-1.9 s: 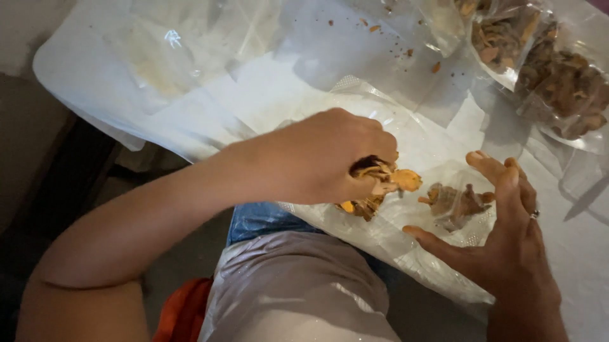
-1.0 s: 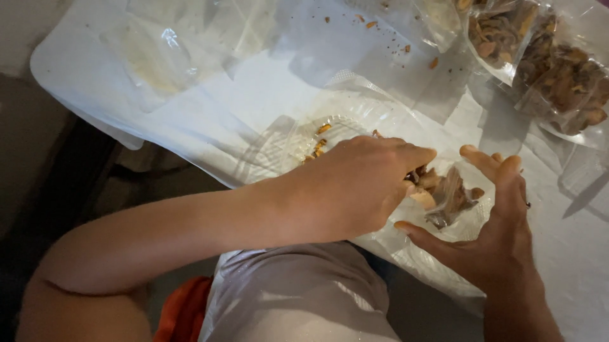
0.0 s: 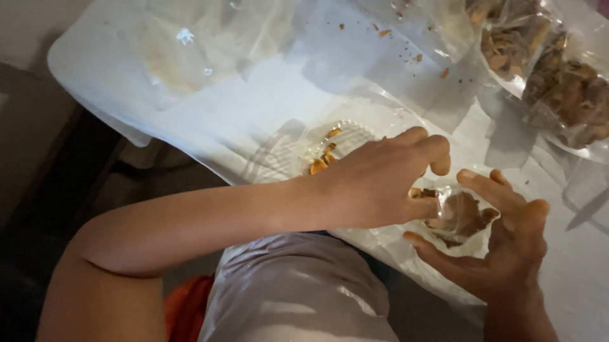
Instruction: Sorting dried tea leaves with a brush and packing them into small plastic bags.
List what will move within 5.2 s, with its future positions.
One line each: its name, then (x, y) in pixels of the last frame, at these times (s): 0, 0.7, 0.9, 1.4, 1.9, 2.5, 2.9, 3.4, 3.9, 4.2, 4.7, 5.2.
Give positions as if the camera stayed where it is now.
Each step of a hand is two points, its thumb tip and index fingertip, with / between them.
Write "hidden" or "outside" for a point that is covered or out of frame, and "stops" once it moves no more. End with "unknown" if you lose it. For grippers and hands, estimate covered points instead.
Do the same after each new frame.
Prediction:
small clear zip bag: (459, 216) (468, 221) (467, 226) (464, 221) (459, 203) (458, 203) (457, 204) (460, 202) (447, 207) (449, 208) (447, 188) (442, 188)
bunch of dried tea leaves: hidden hidden hidden hidden (384, 186) (395, 184) (403, 182) (430, 191) (414, 197) (407, 189) (397, 169) (407, 169)
left hand: (443, 213)/(439, 178) (453, 226)/(440, 215) (443, 227)/(437, 213) (458, 233)/(428, 212) (375, 222)/(387, 157) (370, 182)/(390, 189) (406, 200)/(411, 182) (443, 210)/(441, 175) (416, 209)/(461, 173) (427, 208)/(454, 171) (425, 200)/(467, 133) (439, 185)/(454, 122)
right hand: (413, 237)/(471, 182) (414, 256)/(537, 200) (421, 256)/(500, 173) (420, 236)/(498, 181) (425, 221)/(496, 162) (420, 220)/(497, 161) (416, 223)/(494, 161) (418, 223)/(498, 162) (410, 232)/(491, 166) (407, 237)/(479, 162) (416, 223)/(486, 138) (402, 217)/(468, 139)

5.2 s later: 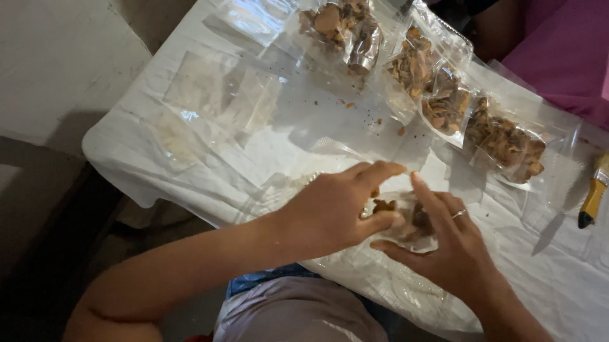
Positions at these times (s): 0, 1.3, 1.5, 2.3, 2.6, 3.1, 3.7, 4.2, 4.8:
small clear zip bag: (407, 221) (438, 203) (454, 196) (458, 205) (479, 218) (472, 212) (475, 217) (473, 219) (467, 223)
bunch of dried tea leaves: (384, 208) (321, 219) (321, 219) (321, 219) (321, 219) (357, 218) (387, 218) (455, 206) (505, 188)
left hand: (397, 219)/(402, 169) (332, 168)/(335, 145) (329, 153)/(330, 136) (342, 149)/(344, 134) (367, 151)/(374, 129) (355, 233)/(390, 183) (382, 219)/(382, 215) (451, 202)/(453, 204) (473, 204)/(502, 192)
right hand: (380, 250)/(418, 180) (406, 233)/(456, 165) (425, 227)/(487, 156) (426, 234)/(470, 155) (441, 247)/(501, 172) (440, 238)/(485, 170) (442, 243)/(485, 173) (439, 242)/(483, 173) (437, 245)/(479, 175)

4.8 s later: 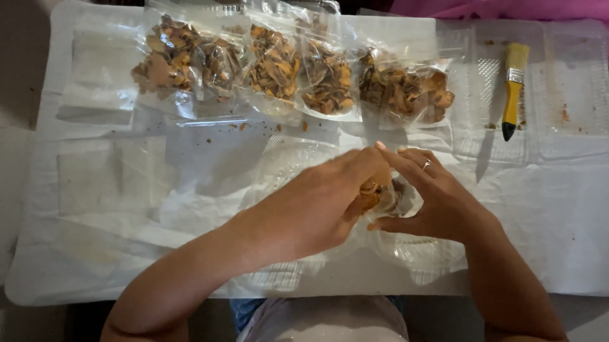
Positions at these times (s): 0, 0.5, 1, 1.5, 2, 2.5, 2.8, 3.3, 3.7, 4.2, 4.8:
small clear zip bag: (392, 198) (390, 198) (390, 203) (391, 201) (387, 196) (388, 198) (390, 196) (397, 199) (388, 201) (382, 211) (381, 202)
bunch of dried tea leaves: (367, 195) (360, 187) (306, 232) (306, 232) hidden hidden hidden hidden hidden hidden (319, 224)
left hand: (364, 204)/(382, 184) (365, 198)/(361, 179) (372, 198)/(358, 199) (355, 197)/(355, 169) (312, 226)/(332, 204) (329, 226)/(343, 221) (326, 224)/(332, 221) (370, 210)/(386, 199) (379, 217)/(363, 186) (382, 225)/(377, 175) (283, 226)/(312, 216)
right hand: (379, 227)/(382, 150) (373, 230)/(379, 162) (373, 232)/(387, 160) (375, 233)/(387, 160) (373, 229)/(381, 155) (373, 230)/(380, 158) (376, 229)/(385, 156) (380, 235)/(392, 154) (373, 236)/(386, 167) (371, 240)/(378, 179) (371, 235)/(374, 164)

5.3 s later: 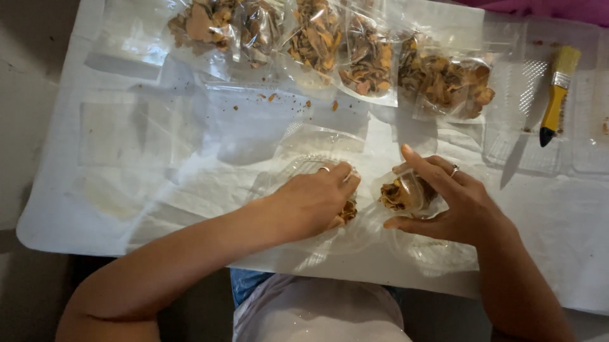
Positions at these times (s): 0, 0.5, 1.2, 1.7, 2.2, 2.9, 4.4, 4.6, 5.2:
small clear zip bag: (407, 192) (406, 196) (415, 198) (408, 192) (405, 193) (414, 195) (410, 197) (423, 196) (427, 210)
bunch of dried tea leaves: (348, 210) (365, 204) (406, 191) (399, 195) (395, 195) (408, 201) (407, 199) (423, 202) (420, 215)
left hand: (337, 224)/(354, 177) (343, 209)/(355, 206) (411, 206)/(414, 182) (329, 199)/(355, 175) (330, 226)/(339, 224) (384, 211)/(396, 210) (367, 212)/(373, 214) (421, 207)/(419, 203) (418, 211)/(396, 196)
right hand: (391, 227)/(407, 154) (388, 228)/(407, 154) (395, 227)/(409, 165) (398, 231)/(420, 153) (392, 231)/(412, 149) (394, 231)/(415, 151) (394, 236)/(416, 156) (398, 234)/(421, 158) (394, 234)/(430, 172)

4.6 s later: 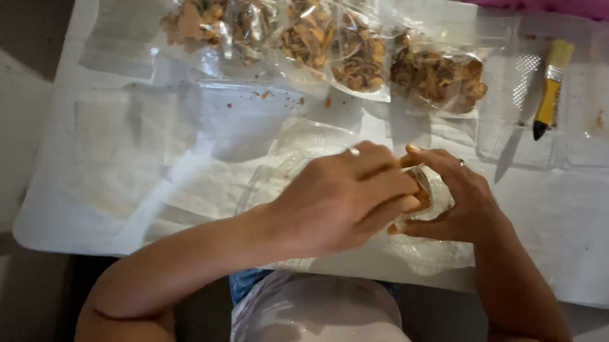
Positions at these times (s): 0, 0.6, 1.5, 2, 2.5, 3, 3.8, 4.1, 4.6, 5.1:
small clear zip bag: (419, 190) (423, 203) (429, 198) (431, 195) (441, 181) (449, 192) (459, 179) (460, 182) (470, 180) (467, 192)
bunch of dried tea leaves: (420, 196) (417, 209) (425, 200) (428, 198) (435, 182) (441, 188) (457, 177) (455, 182) (459, 193) (461, 196)
left hand: (413, 198)/(412, 194) (413, 204)/(392, 189) (407, 192)/(396, 191) (414, 197)/(393, 190) (432, 212)/(434, 172) (433, 229)/(448, 176) (436, 205)/(437, 176) (432, 209)/(437, 192) (444, 187)/(440, 177) (458, 176)/(452, 172)
right hand: (395, 228)/(416, 151) (390, 228)/(425, 165) (391, 222)/(439, 156) (392, 220)/(444, 153) (400, 218)/(479, 134) (459, 218)/(441, 172) (457, 203)/(453, 161) (451, 201)/(455, 162) (468, 190)/(462, 169) (485, 181)/(469, 165)

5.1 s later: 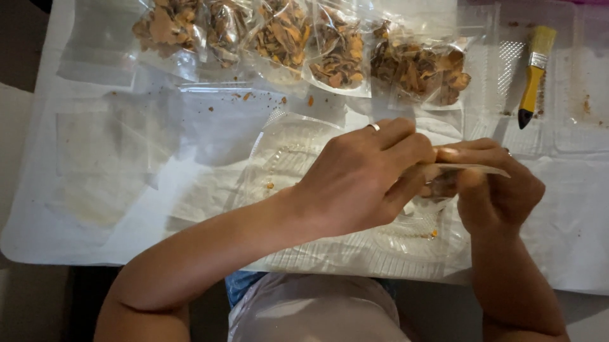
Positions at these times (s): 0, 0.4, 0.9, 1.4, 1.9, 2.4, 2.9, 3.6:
small clear zip bag: (445, 181) (444, 182) (413, 211) (404, 216) (399, 208) (406, 231) (394, 229) (413, 219)
bunch of dried tea leaves: (440, 186) (439, 190) (409, 216) (401, 221) (397, 213) (405, 238) (392, 235) (413, 223)
clear plastic tray: (290, 176) (290, 176) (290, 176) (290, 176) (278, 165) stops
left hand: (432, 166)/(427, 163) (423, 167)/(427, 167) (387, 184)/(397, 186) (372, 192)/(381, 195) (373, 195)/(365, 194) (386, 205)/(376, 206) (362, 190)/(370, 203) (400, 211)/(355, 207)
right hand: (464, 170)/(450, 155) (456, 165)/(453, 157) (421, 190)/(422, 179) (403, 201)/(405, 189) (418, 189)/(401, 179) (414, 210)/(408, 197) (411, 205)/(402, 189) (449, 199)/(433, 184)

